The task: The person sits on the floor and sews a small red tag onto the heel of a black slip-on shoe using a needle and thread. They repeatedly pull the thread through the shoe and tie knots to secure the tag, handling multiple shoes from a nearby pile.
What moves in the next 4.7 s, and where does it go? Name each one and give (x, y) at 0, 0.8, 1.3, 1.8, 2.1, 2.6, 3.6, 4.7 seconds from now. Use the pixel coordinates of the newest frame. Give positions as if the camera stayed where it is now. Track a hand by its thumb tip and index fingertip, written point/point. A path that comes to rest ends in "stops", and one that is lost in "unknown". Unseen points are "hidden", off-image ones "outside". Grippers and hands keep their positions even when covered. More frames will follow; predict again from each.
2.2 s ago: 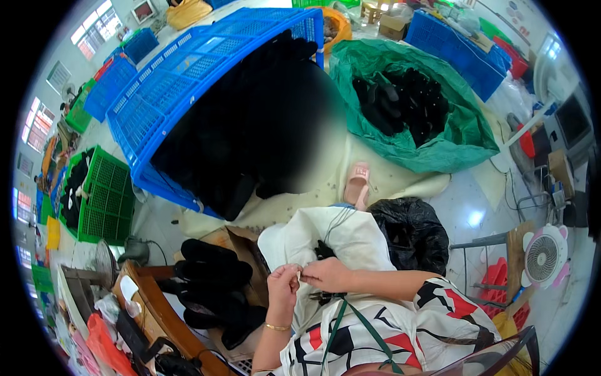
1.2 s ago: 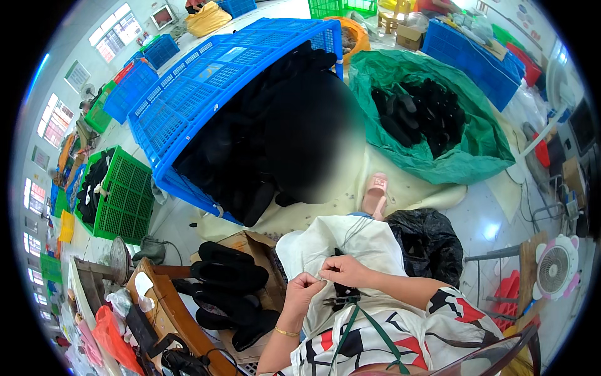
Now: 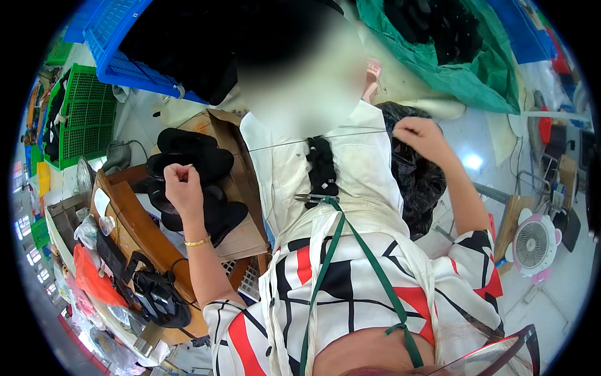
needle with black thread: (305, 141) (366, 110) (319, 112) (313, 114) (306, 116) stops
black bow with rhinestone: hidden hidden hidden (304, 170) (295, 167) (296, 166) (309, 181) (310, 192)
left hand: (190, 167)/(185, 171) (192, 153)/(189, 152) (305, 174)/(308, 171) (292, 169)/(297, 166) (295, 165)/(298, 163) (297, 171)/(289, 156) (299, 191)/(299, 178) (307, 200)/(307, 188)
right hand: (398, 134)/(398, 133) (482, 105)/(477, 105) (391, 122)/(388, 118) (313, 158)/(324, 160) (311, 156)/(319, 162) (307, 159)/(308, 161) (324, 174)/(318, 171) (320, 188)/(314, 187)

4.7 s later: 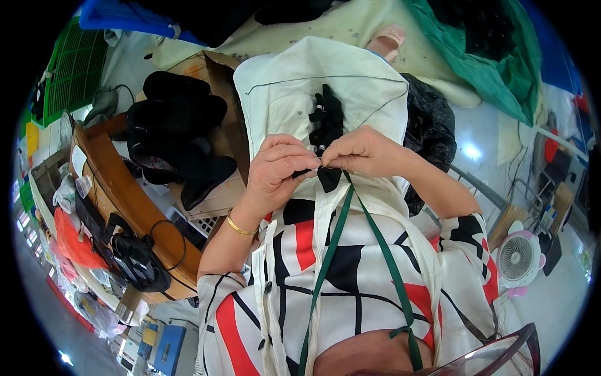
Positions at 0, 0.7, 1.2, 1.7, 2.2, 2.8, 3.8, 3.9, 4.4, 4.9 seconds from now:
needle with black thread: (329, 77) (325, 77) (290, 93) (279, 98) (360, 104) (400, 111) (376, 111) (383, 108) (375, 108) (367, 108)
black bow with rhinestone: (320, 167) (324, 169) (331, 155) (315, 139) (293, 138) (294, 122) (310, 123) (314, 119) (315, 115) (306, 130)
black slip-on shoe: (178, 114) (178, 114) (178, 114) (178, 114) (178, 114) (178, 114) (178, 124) (183, 116) (275, 127) (269, 131)
left hand: (314, 176)/(318, 163) (317, 175)/(320, 163) (325, 170)/(322, 165) (323, 149)/(321, 141) (288, 137)/(288, 133) (285, 132)/(283, 128) (198, 113)/(189, 109) (206, 106)/(195, 105) (270, 134)/(268, 131) (278, 131)/(281, 130)
right hand: (332, 165)/(325, 162) (334, 163)/(326, 164) (339, 145)/(322, 130) (321, 146)/(323, 142) (360, 114)/(363, 124) (540, 149)/(538, 149) (324, 128)/(325, 122) (325, 128)/(325, 123) (321, 118)/(320, 117) (305, 134)/(301, 127)

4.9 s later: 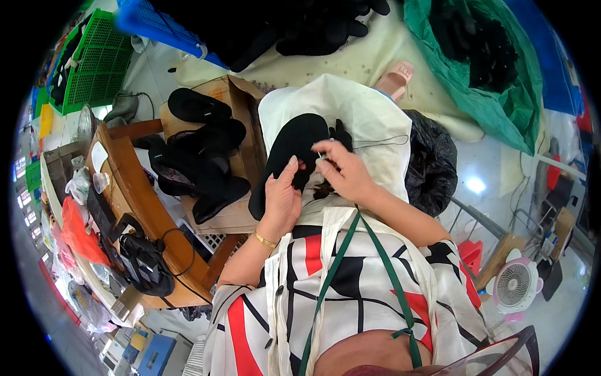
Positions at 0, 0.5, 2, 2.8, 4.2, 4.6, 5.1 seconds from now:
needle with black thread: (374, 143) (371, 141) (373, 142) (388, 142) (430, 164) (425, 165) (392, 164)
black bow with rhinestone: (319, 160) hidden hidden hidden (324, 180) (328, 181) (323, 186)
black slip-on shoe: (287, 158) (291, 155) (292, 156) (282, 162) (327, 155) stops
left hand: (294, 158)/(297, 158) (300, 149)/(297, 147) (298, 152)/(297, 150) (314, 163)/(315, 157) (332, 180)/(325, 167) (333, 181)/(328, 167) (326, 177)/(325, 173)
right hand: (319, 163)/(315, 156) (320, 162)/(319, 160) (315, 161)/(315, 159) (312, 134)/(314, 132) (546, 170)/(543, 169) (540, 173)/(537, 174) (501, 152)/(501, 148)

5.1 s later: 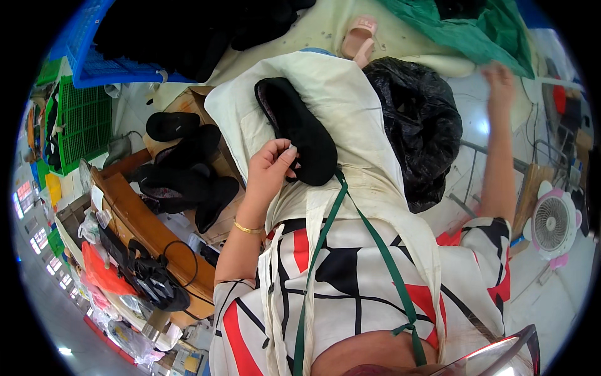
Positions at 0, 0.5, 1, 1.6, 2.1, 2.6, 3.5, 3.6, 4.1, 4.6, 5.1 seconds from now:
needle with black thread: (376, 118) (346, 112) (343, 113) (341, 114) (338, 113) (337, 114) (362, 97) (361, 102) (345, 111) (326, 123) (400, 129)
black bow with rhinestone: (294, 160) (298, 155) (300, 156) (311, 151) (313, 150) (315, 150) (310, 155) (309, 154) (293, 166) (292, 176) (296, 182)
black slip-on shoe: (297, 131) (293, 128) (294, 129) (292, 124) (291, 125) (291, 124) (294, 122) (293, 121) (284, 138) stops
left hand: (292, 149)/(293, 145) (288, 148)/(294, 147) (290, 149)/(296, 147) (306, 155)/(305, 148) (312, 154)/(310, 150) (313, 156)/(310, 148) (311, 158)/(309, 153) (307, 160)/(305, 155) (294, 170)/(292, 166) (297, 176)/(296, 168) (293, 187)/(293, 179)
right hand: (491, 66)/(490, 63) (319, 152)/(314, 148) (318, 152)/(314, 148) (321, 154)/(327, 159) (322, 153)/(325, 155) (328, 157)/(321, 151) (309, 138)/(305, 132) (309, 142)/(306, 138) (301, 147)/(301, 142) (281, 162)/(286, 164) (560, 87)/(560, 97)

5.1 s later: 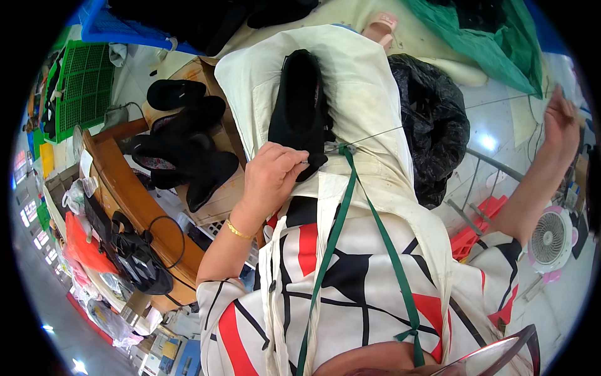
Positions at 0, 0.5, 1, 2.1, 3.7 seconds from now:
needle with black thread: (413, 123) (388, 127) (363, 115) (359, 116) (388, 95)
right hand: (571, 104)/(570, 113) (539, 91)/(534, 85) (323, 153)/(316, 147) (308, 148)/(309, 140) unknown

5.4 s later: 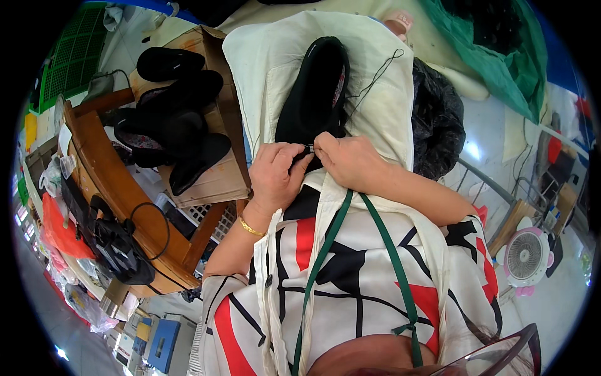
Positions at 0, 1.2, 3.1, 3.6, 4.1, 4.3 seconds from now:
needle with black thread: (368, 86) (374, 78) hidden hidden (456, 58) (439, 34)
black bow with rhinestone: (311, 149) (314, 149) (310, 152) (305, 146) (281, 129) (216, 107)
black slip-on shoe: (315, 99) (315, 94) (316, 102) (313, 102) (297, 84) (243, 86)
left hand: (305, 155)/(301, 149) (307, 158)/(308, 152) (300, 157)/(302, 149) (301, 156)/(278, 147) (256, 134)/(236, 127) (188, 91)/(185, 66)
right hand: (319, 153)/(326, 147) (302, 126)/(309, 122) unknown

